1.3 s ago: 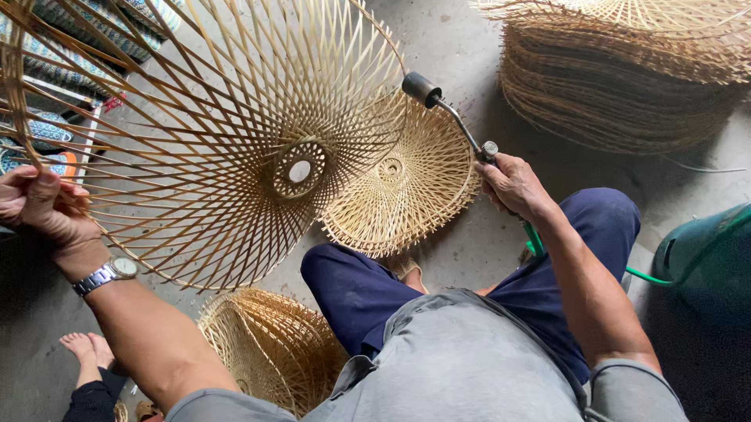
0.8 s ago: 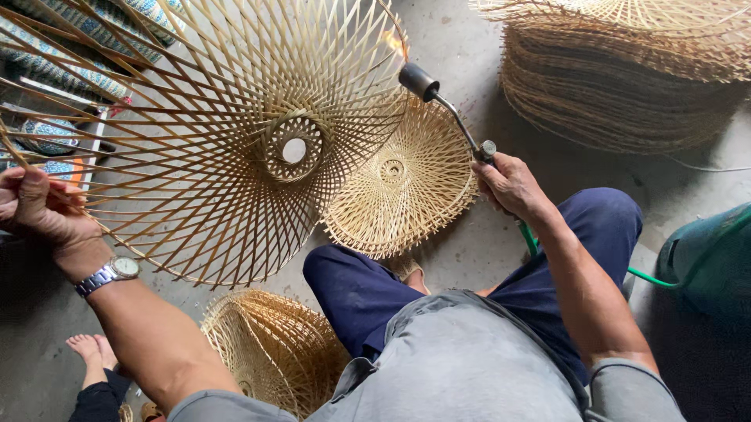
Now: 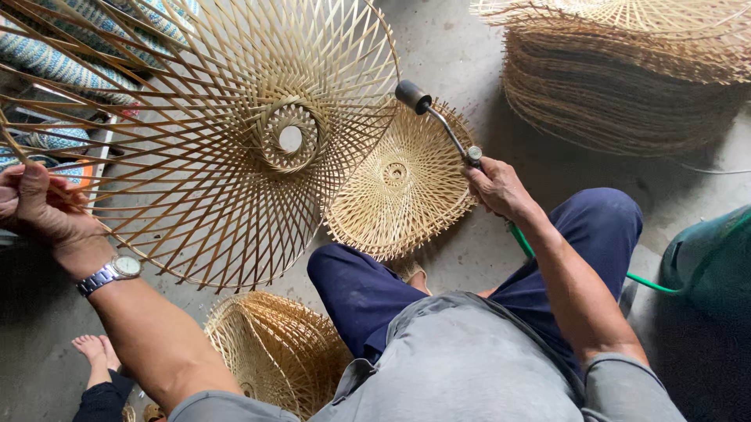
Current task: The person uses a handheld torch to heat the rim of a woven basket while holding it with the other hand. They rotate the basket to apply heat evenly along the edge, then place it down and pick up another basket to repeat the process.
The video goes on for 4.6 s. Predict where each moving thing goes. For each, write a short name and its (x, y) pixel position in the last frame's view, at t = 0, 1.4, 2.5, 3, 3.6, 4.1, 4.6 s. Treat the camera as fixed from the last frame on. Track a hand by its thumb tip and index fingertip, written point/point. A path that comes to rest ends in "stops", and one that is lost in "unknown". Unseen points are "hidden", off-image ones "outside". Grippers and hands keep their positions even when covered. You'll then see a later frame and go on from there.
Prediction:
woven bamboo basket: (258, 129) (237, 108) (268, 124) (280, 127) (291, 128) (308, 120) (321, 120)
handheld gas torch with green hose: (449, 129) (429, 146) (457, 120) (430, 128) (424, 79) (402, 66) (406, 45)
left hand: (32, 171)/(42, 184) (2, 163)/(25, 180) (64, 165)/(61, 173) (88, 155)/(80, 161) (113, 146)/(102, 154) (144, 130)/(135, 137) (164, 122)/(157, 132)
right hand: (466, 168)/(472, 184) (450, 184)/(462, 200) (477, 168)/(485, 189) (460, 171)/(466, 188) (457, 128)/(466, 148) (445, 129)/(452, 138) (446, 111)/(449, 122)

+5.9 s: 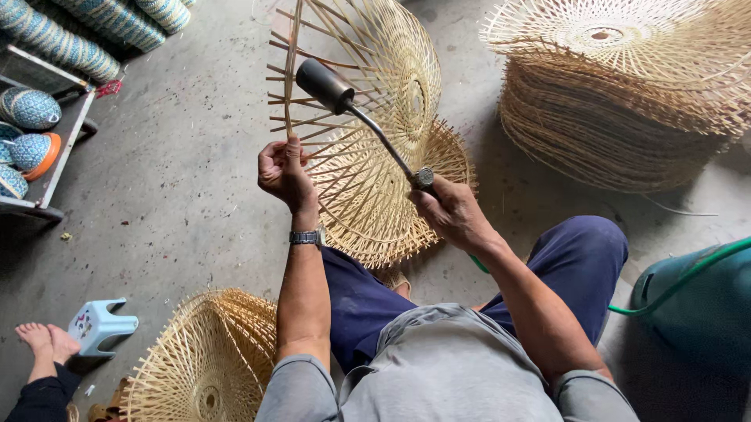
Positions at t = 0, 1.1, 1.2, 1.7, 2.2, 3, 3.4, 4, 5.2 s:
woven bamboo basket: (375, 115) (335, 105) (328, 102) (322, 115) (296, 122) (258, 113) (257, 101) (266, 89) (293, 104)
handheld gas torch with green hose: (381, 137) (406, 173) (394, 186) (392, 209) (411, 204) (433, 191) (428, 188) (442, 159) (481, 123)
left hand: (291, 137)/(286, 143) (232, 131)/(234, 138) (226, 129)/(229, 137) (220, 117)/(226, 122) (141, 88)/(150, 104) (52, 93)/(64, 101) (39, 102)/(55, 107) (57, 123)/(72, 125) (104, 128)/(112, 136)
right hand: (419, 195)/(417, 200) (438, 220)/(435, 230) (430, 227)/(434, 241) (430, 250)/(437, 259) (447, 250)/(456, 261) (456, 232)/(466, 251) (452, 222)/(466, 242) (455, 189)/(463, 208) (494, 160)/(495, 179)

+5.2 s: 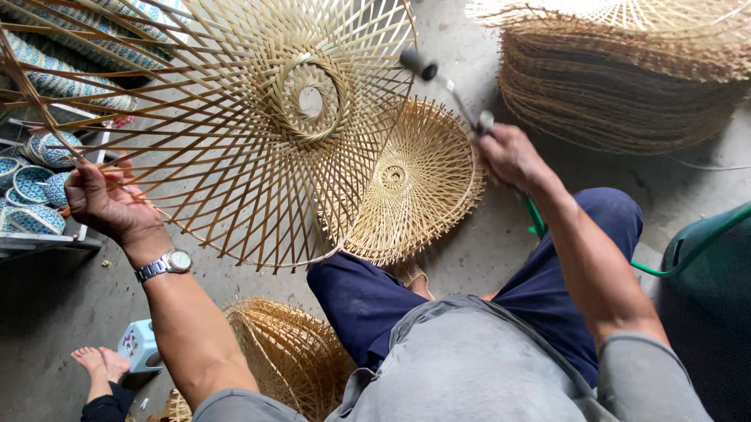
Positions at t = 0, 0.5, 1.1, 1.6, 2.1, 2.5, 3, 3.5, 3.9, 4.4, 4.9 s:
woven bamboo basket: (264, 111) (267, 109) (282, 122) (298, 120) (300, 123) (284, 124) (257, 101) (281, 106) (310, 115) (316, 114) (318, 111)
handheld gas torch with green hose: (458, 100) (448, 116) (480, 93) (456, 130) (466, 122) (459, 128) (470, 113) (418, 134) (440, 104) (405, 98) (400, 127)
left hand: (80, 169)/(90, 175) (85, 163)/(94, 170) (99, 164)/(102, 171) (118, 153)/(122, 162) (121, 156)/(124, 166) (93, 157)/(93, 170) (74, 153)/(79, 163) (100, 115)/(105, 133) (142, 121)/(142, 135) (171, 124)/(169, 135) (181, 124)/(181, 137)
right hand: (476, 137)/(481, 155) (468, 160)/(476, 179) (491, 128)/(499, 152) (479, 171)/(489, 190) (486, 165)/(491, 183) (484, 169)/(492, 189) (489, 171)/(491, 184) (454, 177)/(464, 193) (462, 156)/(471, 174) (446, 145)/(450, 157) (437, 178)/(438, 187)

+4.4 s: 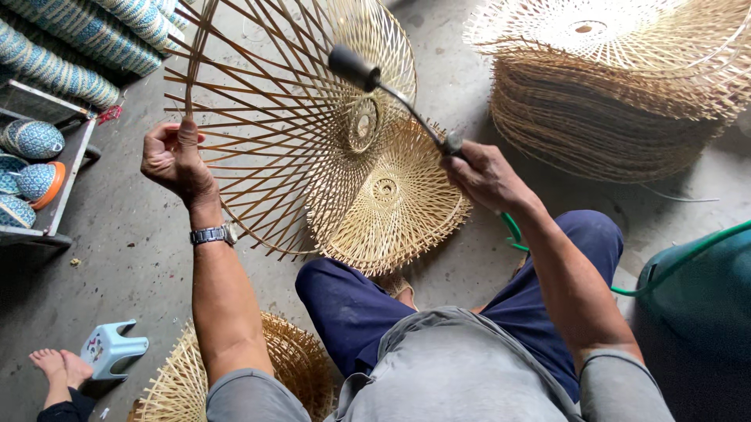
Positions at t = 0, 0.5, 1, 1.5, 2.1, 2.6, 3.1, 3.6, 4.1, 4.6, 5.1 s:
woven bamboo basket: (326, 122) (328, 119) (326, 110) (303, 120) (301, 115) (309, 113) (308, 118) (309, 125) (306, 129) (294, 116) (296, 120)
handheld gas torch with green hose: (413, 113) (406, 139) (368, 169) (391, 195) (406, 151) (397, 146) (397, 140) (388, 151) (426, 133) (417, 177) (440, 148)
left hand: (187, 118)/(182, 129) (196, 120)/(194, 132) (225, 122)/(228, 134) (174, 116)/(180, 125) (154, 123)/(159, 136) (164, 128)/(168, 141) (169, 131)/(169, 143) (166, 139)/(168, 152) (153, 160)/(155, 170) (138, 162)/(146, 172) (145, 159)/(149, 171)
right hand: (448, 159)/(450, 171) (437, 190)/(437, 198) (412, 212)/(410, 215) (428, 234)/(437, 241) (433, 194)/(435, 204) (429, 191)/(436, 198) (428, 189)/(432, 196) (430, 190)/(427, 192) (452, 177)/(460, 193) (449, 218)/(458, 233) (455, 185)/(463, 205)

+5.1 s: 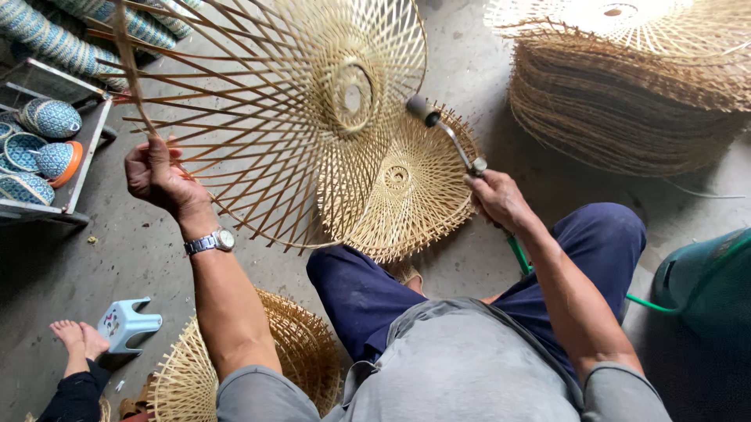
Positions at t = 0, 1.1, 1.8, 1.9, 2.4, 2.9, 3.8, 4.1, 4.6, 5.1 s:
woven bamboo basket: (307, 103) (390, 162) (364, 217) (358, 218) (347, 221) (302, 183) (330, 155) (332, 163) (333, 151) (352, 115)
handheld gas torch with green hose: (454, 138) (529, 84) (438, 163) (431, 169) (404, 176) (381, 139) (515, 134) (513, 137) (521, 141) (505, 143)
left hand: (154, 138)/(157, 151) (352, 137)/(342, 131) (331, 227)/(304, 222) (346, 241)/(311, 237) (407, 259)/(379, 239) (376, 196)/(350, 183) (314, 166)/(307, 140) (295, 152)/(292, 131) (280, 129)/(287, 118) (250, 44)/(249, 33)
right hand: (467, 177)/(475, 197) (511, 150)/(518, 147) (445, 221)/(452, 220) (438, 227)/(446, 225) (426, 232)/(428, 224) (391, 202)/(398, 195) (496, 202)/(500, 196) (495, 204)/(499, 197) (501, 207)/(504, 199) (504, 200)/(497, 201)

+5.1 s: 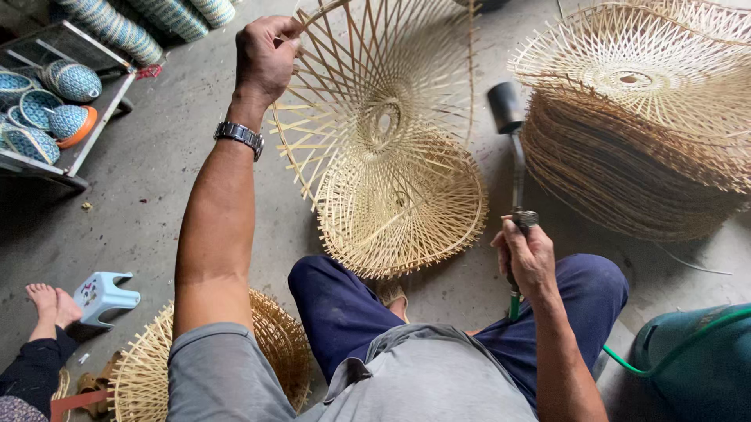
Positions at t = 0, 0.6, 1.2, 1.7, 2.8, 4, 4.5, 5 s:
woven bamboo basket: (379, 120) (395, 132) (389, 129) (385, 127) (363, 112) (318, 85) (314, 87) (335, 81)
handheld gas torch with green hose: (519, 170) (440, 117) (460, 115) (510, 92) (515, 100) (491, 173) (471, 166) (494, 117)
left hand: (298, 36)/(299, 26) (309, 42)/(310, 36) (304, 47)/(300, 36) (270, 50)/(272, 41) (218, 40)/(222, 32) (118, 56)/(135, 44) (115, 51)/(132, 42) (142, 50)/(144, 37)
right hand: (510, 224)/(502, 224) (447, 186)/(447, 194) (463, 180)/(463, 189) (500, 155)/(497, 171) (514, 154)/(515, 169) (491, 211)/(494, 228) (478, 205)/(478, 216) (501, 166)/(498, 177)

